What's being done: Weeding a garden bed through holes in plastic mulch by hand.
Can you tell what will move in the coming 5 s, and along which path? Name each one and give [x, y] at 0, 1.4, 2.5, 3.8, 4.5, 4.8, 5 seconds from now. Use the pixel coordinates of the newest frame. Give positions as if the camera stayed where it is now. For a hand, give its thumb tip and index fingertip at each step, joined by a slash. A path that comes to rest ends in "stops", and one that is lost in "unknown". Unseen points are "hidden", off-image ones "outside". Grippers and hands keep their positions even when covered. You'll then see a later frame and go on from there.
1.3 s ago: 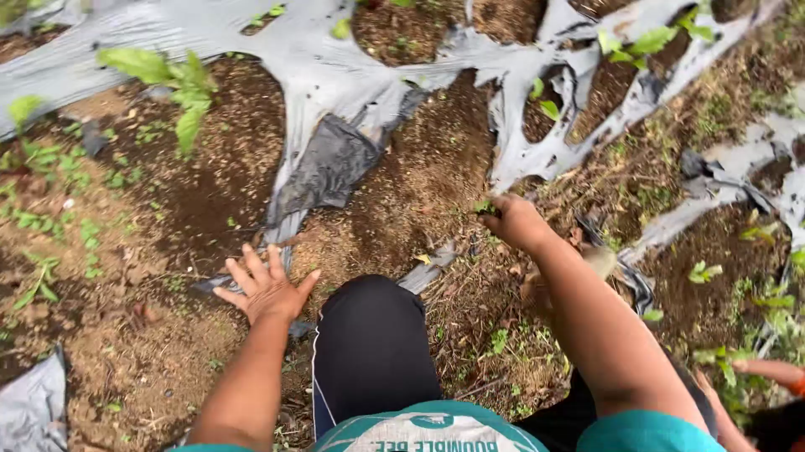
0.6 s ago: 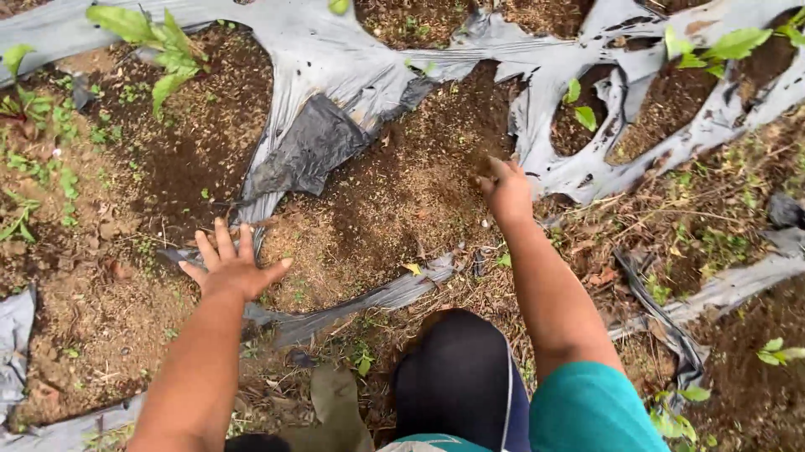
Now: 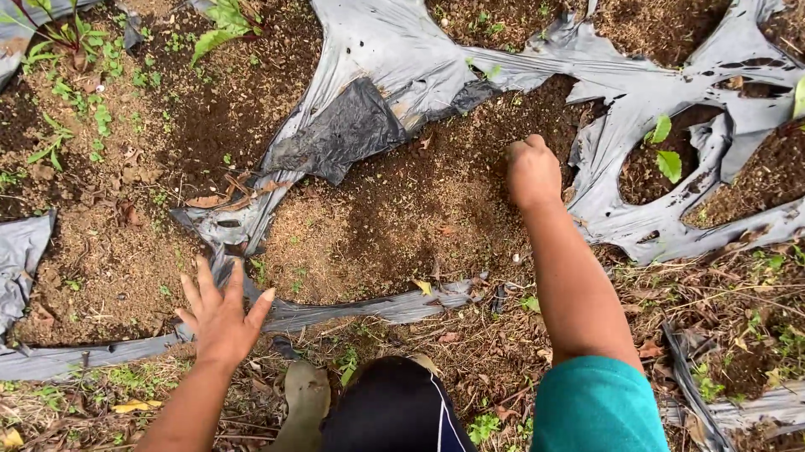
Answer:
small dark weed tuft: [484, 24] [484, 24] [484, 24] [506, 29] [473, 61] [474, 71] [457, 204]
left hand: [271, 289]/[236, 261] [308, 312]/[283, 276] [379, 232]/[333, 202] stops
right hand: [508, 162]/[510, 160] [478, 113]/[499, 64] [517, 41]/[516, 36] [492, 59]/[519, 17] [471, 75]/[468, 60] [472, 83]/[473, 75] [457, 225]/[458, 217]

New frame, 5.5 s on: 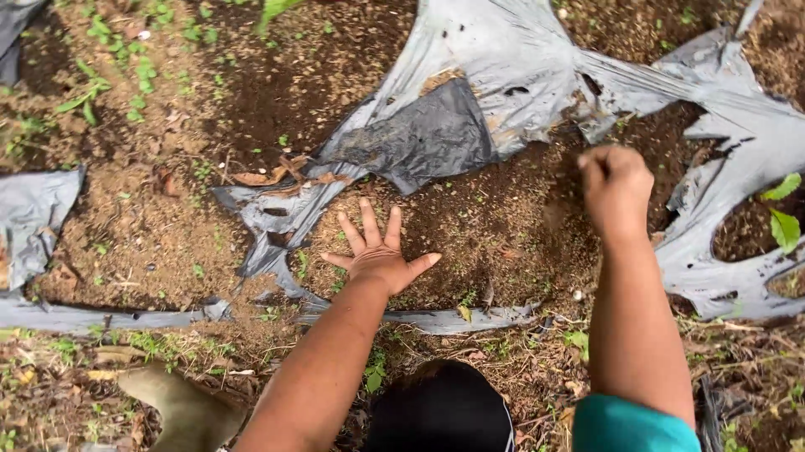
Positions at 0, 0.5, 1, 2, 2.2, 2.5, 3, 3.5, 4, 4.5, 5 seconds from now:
narrow-leaved green weed: [85, 94] [85, 94] [85, 94] outside outside outside hidden hidden hidden hidden hidden
clump of tiny green weeds: [141, 88] [141, 88] [141, 88] [141, 88] [141, 88] [141, 88] [141, 88] [141, 88] [141, 88] [147, 96] [190, 70]
left hand: [437, 255]/[393, 210] [279, 312]/[283, 256] [15, 165]/outside [12, 186]/outside outside [10, 194]/outside [6, 197]/outside [8, 201]/outside outside [15, 184]/outside [50, 153]/[26, 99]
right hand: [581, 159]/[587, 160] [409, 331]/[410, 301] [189, 257]/[202, 237] [20, 159]/outside outside outside [10, 151]/[14, 141] [22, 155]/[1, 103] [31, 166]/[29, 140] [101, 78]/[109, 57] [151, 69]/[158, 60]

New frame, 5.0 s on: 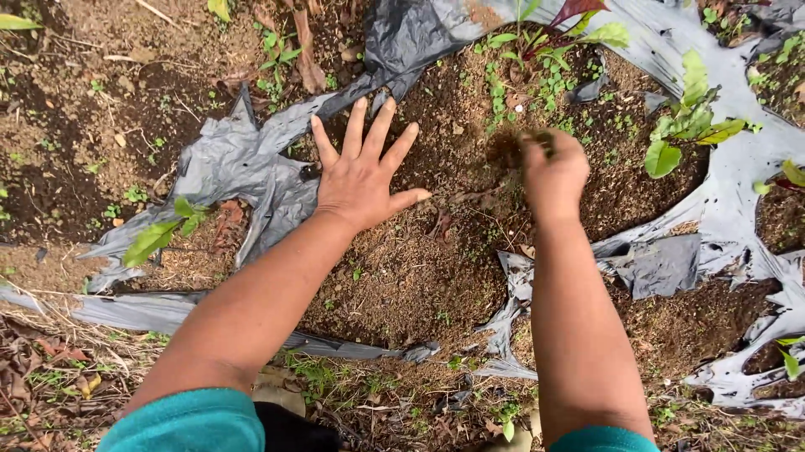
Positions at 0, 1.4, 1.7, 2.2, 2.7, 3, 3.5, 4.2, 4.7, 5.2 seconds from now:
beet seedling with red and green leaves: [563, 31] [563, 31] [507, 28] [525, 28] [515, 31] [527, 18] [537, 16] [513, 51] [492, 87] [495, 81]
grassy weed bunch: [521, 23] [521, 23] [512, 40] [536, 31] [523, 27] [547, 15] [561, 16] [540, 48] [531, 63] [537, 77]
right hand: [521, 141]/[527, 136] [547, 79]/[554, 50] [531, 69]/[524, 51] [533, 68]/[536, 58] [542, 64]/[529, 60] [535, 63]/[540, 71] [533, 57]/[541, 62] [527, 90]/[537, 88] [529, 77]/[532, 73] [539, 94]/[528, 78]

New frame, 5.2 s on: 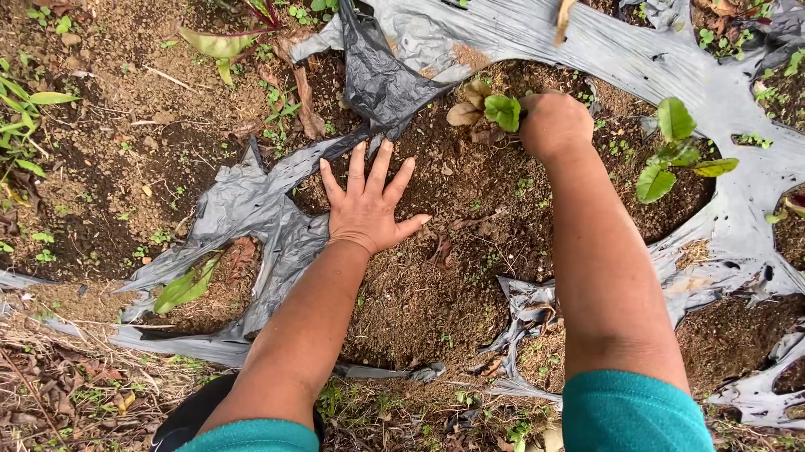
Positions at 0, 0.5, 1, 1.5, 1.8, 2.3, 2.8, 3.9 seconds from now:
beet seedling with red and green leaves: [488, 109] [498, 97] [510, 105] [478, 155] stops
grassy weed bunch: [523, 108] [553, 116] [592, 121] [580, 145] [525, 180] [448, 229] [458, 293] hidden
left hand: [425, 218]/[413, 159] [428, 217]/[415, 157] [427, 216]/[413, 157] [426, 215]/[413, 155] [427, 216]/[414, 155] [428, 222]/[410, 157] [431, 316]/[453, 260] [341, 320]/[339, 321]
right hand: [528, 122]/[517, 107] [557, 123]/[560, 100] [570, 135]/[574, 120] [574, 151]/[580, 144] [517, 188]/[544, 149] [436, 216]/[461, 184] [448, 288]/[469, 247] [443, 350]/[476, 300]

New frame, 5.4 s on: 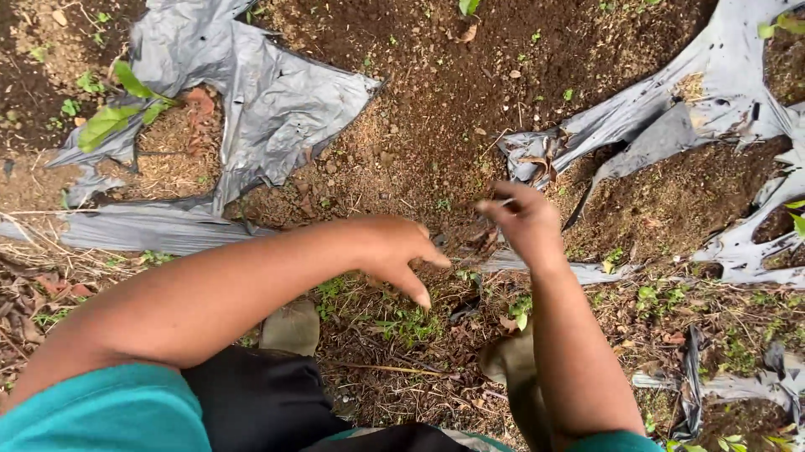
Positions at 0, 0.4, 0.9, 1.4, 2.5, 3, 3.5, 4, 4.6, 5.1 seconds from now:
reddish-brown dead leaf: [200, 110] [200, 110] [200, 110] [209, 125] [99, 72] hidden hidden hidden hidden hidden
curled dry leaves: [543, 163] [575, 125] [568, 222] hidden hidden hidden hidden hidden hidden hidden
left hand: [428, 304]/[441, 270] [414, 215]/[424, 196] [318, 187]/[325, 168] [185, 155]/[183, 166] [75, 119]/[74, 113] [51, 59]/[40, 56] [81, 144]/[46, 141] [78, 66]/[83, 79] [111, 101]/[121, 115] [86, 194]/outside
right hand: [473, 208]/[485, 186] [574, 140]/[592, 125] [575, 240]/[569, 234] [384, 249]/[406, 247] [383, 250]/[409, 240] [386, 251]/[412, 239] [389, 252]/[414, 240] [391, 251]/[416, 237] [404, 246]/[431, 231] unknown

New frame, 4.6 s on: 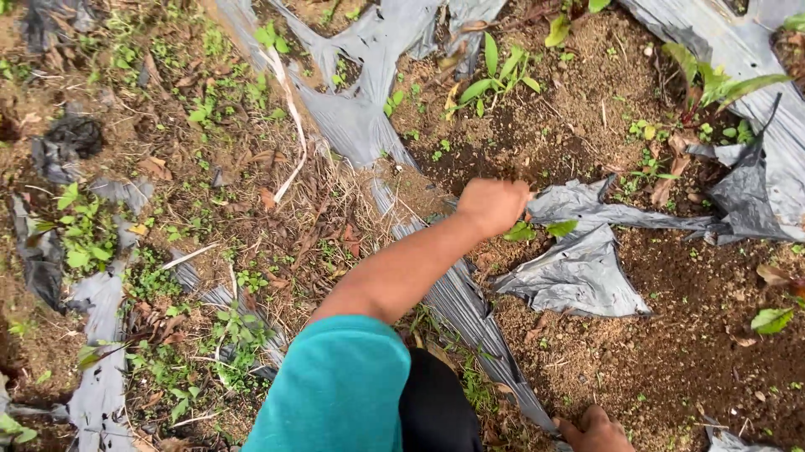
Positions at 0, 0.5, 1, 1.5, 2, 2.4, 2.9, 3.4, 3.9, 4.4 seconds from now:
long dry brown leaf: [670, 178] [670, 178] [670, 178] [670, 178] [670, 178] [670, 178] [670, 178] [622, 177] [602, 191] [631, 129]
left hand: [511, 204]/[509, 212] [497, 242]/[487, 169] [509, 241]/[505, 171] [513, 251]/[501, 176] [476, 273]/[460, 209] [378, 203]/[360, 142] [466, 136]/[467, 103] [464, 140]/[463, 118] [466, 151]/[471, 127] [551, 127]/[556, 114]

